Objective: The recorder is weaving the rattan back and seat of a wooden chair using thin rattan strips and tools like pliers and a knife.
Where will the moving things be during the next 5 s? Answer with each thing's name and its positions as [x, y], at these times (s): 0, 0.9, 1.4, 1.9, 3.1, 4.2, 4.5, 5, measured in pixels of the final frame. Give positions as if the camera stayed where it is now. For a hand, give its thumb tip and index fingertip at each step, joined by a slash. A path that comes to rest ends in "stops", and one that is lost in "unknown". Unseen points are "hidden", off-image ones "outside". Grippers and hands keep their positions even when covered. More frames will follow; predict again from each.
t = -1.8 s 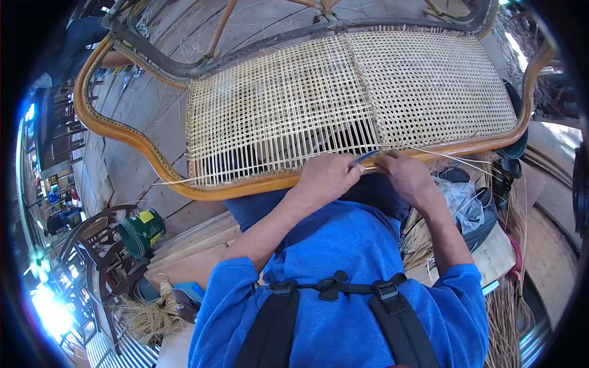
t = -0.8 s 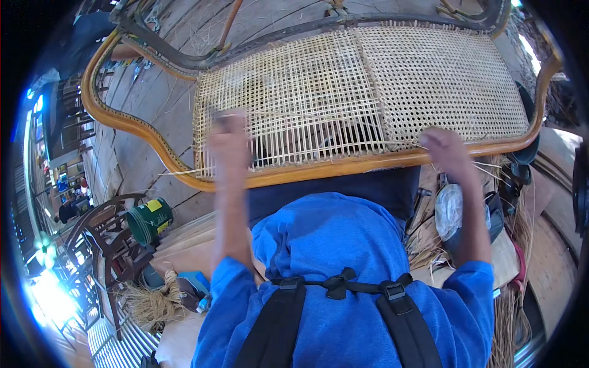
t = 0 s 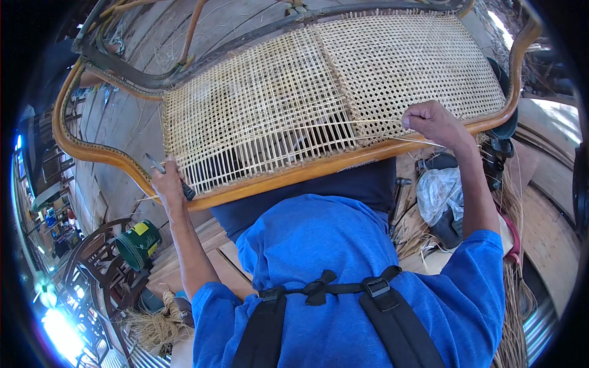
knife with dark wrapped handle: [169, 176] [127, 193] [345, 120] [316, 128] [313, 141] [311, 150] [307, 138] [311, 148]
thin rattan strip: [308, 128] [347, 120] [368, 117] [355, 115] [355, 125] [354, 126] [350, 125] [355, 125]
left hand: [170, 157]/[174, 165] [113, 180]/[117, 179] [359, 112]/[355, 111] [321, 124]/[320, 127] [342, 130]/[328, 133] [346, 136]/[323, 145] [328, 123]/[323, 126] [347, 130]/[325, 136]
right hand: [407, 122]/[409, 126] [549, 87]/[549, 91] [373, 119]/[371, 121] [377, 114]/[375, 114] [364, 121]/[373, 123] [364, 123]/[371, 122] [363, 123]/[370, 122] [369, 122]/[372, 121]

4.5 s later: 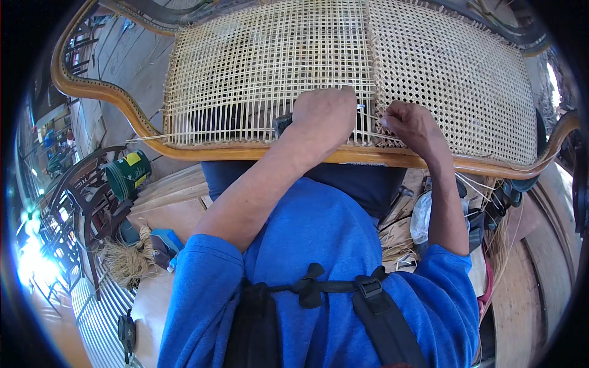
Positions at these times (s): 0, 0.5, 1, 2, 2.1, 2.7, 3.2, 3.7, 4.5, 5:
knife with dark wrapped handle: [318, 116] [319, 126] [318, 131] [299, 123] [302, 127] [305, 126] [298, 135] [304, 121] [312, 140] [313, 116]
thin rattan strip: [371, 116] [376, 118] [377, 118] [364, 118] [366, 118] [367, 118] [357, 115] [365, 117] [369, 118] [370, 120]
left hand: [346, 106]/[340, 107] [365, 120]/[340, 118] [362, 122]/[334, 122] [343, 119]/[326, 116] [341, 120]/[325, 120] [347, 116]/[327, 117] [341, 123]/[322, 124] [336, 114]/[329, 112] [348, 138]/[340, 125] [347, 108]/[333, 104]

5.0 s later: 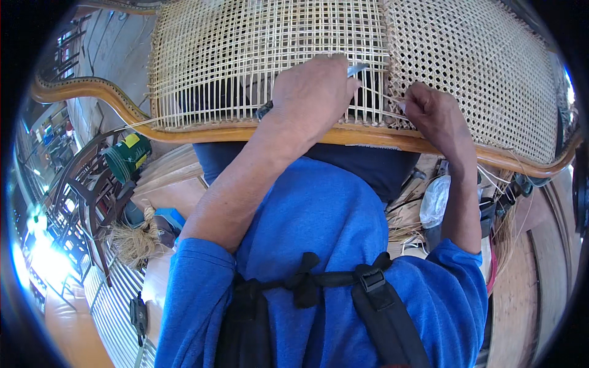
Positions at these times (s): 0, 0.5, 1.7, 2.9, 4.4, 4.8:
knife with dark wrapped handle: [313, 89] [329, 90] [304, 102] [284, 98] [281, 99] [276, 90]
thin rattan strip: [381, 95] [383, 92] [375, 85] [364, 86] stops
left hand: [354, 80]/[337, 75] [355, 88]/[349, 83] [355, 91]/[323, 91] [324, 88]/[316, 86] [329, 87]/[300, 90] [316, 83]/[307, 82]
right hand: [407, 101]/[413, 103] [404, 97]/[411, 98] [400, 89]/[409, 91] [390, 89]/[398, 89] [394, 90]/[401, 90] [396, 88]/[402, 87]

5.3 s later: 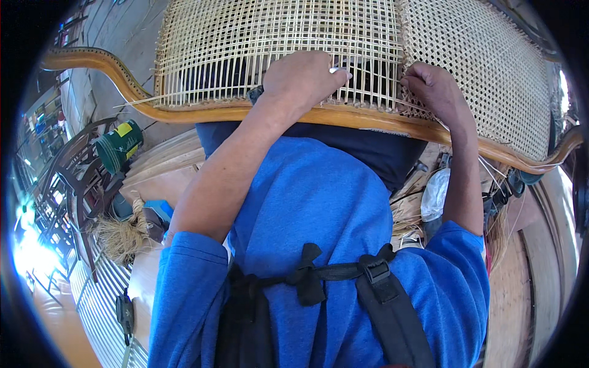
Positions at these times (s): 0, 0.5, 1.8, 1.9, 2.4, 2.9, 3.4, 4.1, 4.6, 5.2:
knife with dark wrapped handle: [296, 82] [310, 73] [285, 65] [289, 64] [291, 82] [290, 86] [281, 79] [286, 50] [278, 76] [263, 75]
thin rattan strip: [377, 75] [377, 74] [356, 74] [358, 76] [357, 77] [347, 71] [349, 73] [350, 72] [342, 69] [337, 70]
left hand: [341, 77]/[318, 78] [338, 66]/[337, 63] [319, 56]/[311, 55] [324, 58]/[317, 56] [341, 77]/[316, 75] [333, 76]/[313, 76] [330, 77]/[308, 75] [311, 65]/[310, 64] [317, 70]/[297, 67] [297, 62]/[292, 65]
right hand: [406, 79]/[414, 85] [408, 84]/[412, 78] [374, 74]/[379, 78] [376, 71]/[380, 76] [375, 74]/[381, 77] [363, 73]/[373, 74] [366, 74]/[374, 76] [364, 71]/[370, 74] [365, 72]/[372, 72] [360, 69]/[369, 71]

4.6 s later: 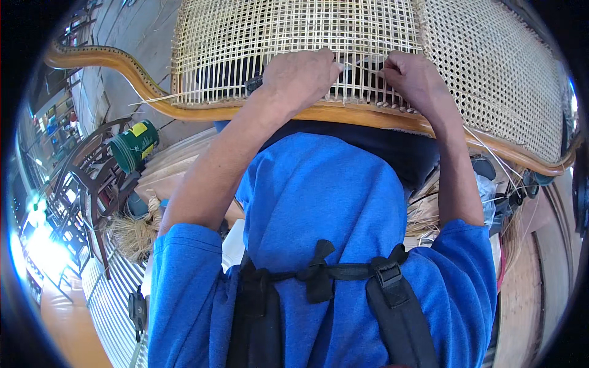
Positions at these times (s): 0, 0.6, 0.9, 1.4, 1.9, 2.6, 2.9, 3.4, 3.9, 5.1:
knife with dark wrapped handle: [299, 75] [284, 73] [290, 80] [284, 79] [283, 85] [277, 82] [275, 73] [277, 85] [268, 81] [276, 75]
thin rattan strip: [364, 68] [358, 69] [361, 68] [352, 68] [356, 68] [351, 69] [351, 70] [351, 68] [348, 69] [351, 62]
left hand: [339, 68]/[318, 65] [319, 60]/[313, 63] [337, 75]/[314, 72] [326, 69]/[311, 71] [332, 74]/[303, 76] [321, 75]/[298, 75] [320, 63]/[302, 68] [322, 73]/[296, 76] [315, 73]/[300, 72] [313, 71]/[299, 67]
right hand: [386, 71]/[393, 70] [382, 67]/[390, 70] [387, 69]/[395, 72] [379, 66]/[386, 68] [383, 66]/[392, 69] [379, 68]/[389, 69] [378, 67]/[389, 71] [379, 66]/[391, 71] [378, 64]/[390, 69] [377, 59]/[391, 64]

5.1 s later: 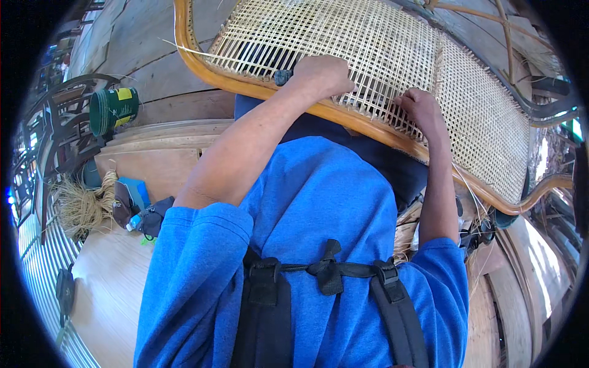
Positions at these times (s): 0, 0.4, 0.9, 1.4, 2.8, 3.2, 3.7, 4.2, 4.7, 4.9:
knife with dark wrapped handle: [313, 80] [311, 64] [304, 73] [304, 66] [276, 55] [277, 54] [274, 60] [211, 33] [210, 38] [202, 40]
thin rattan strip: [377, 93] [374, 92] [374, 93] [372, 95] [367, 80] [370, 86] [372, 94] [327, 73] stops
left hand: [348, 89]/[334, 82] [334, 74]/[330, 73] [342, 86]/[322, 81] [331, 82]/[328, 80] [286, 60]/[279, 60] [293, 61]/[282, 61] [288, 64]/[280, 63] [226, 32]/[220, 32] [215, 40]/[209, 39] [207, 42]/[197, 43]

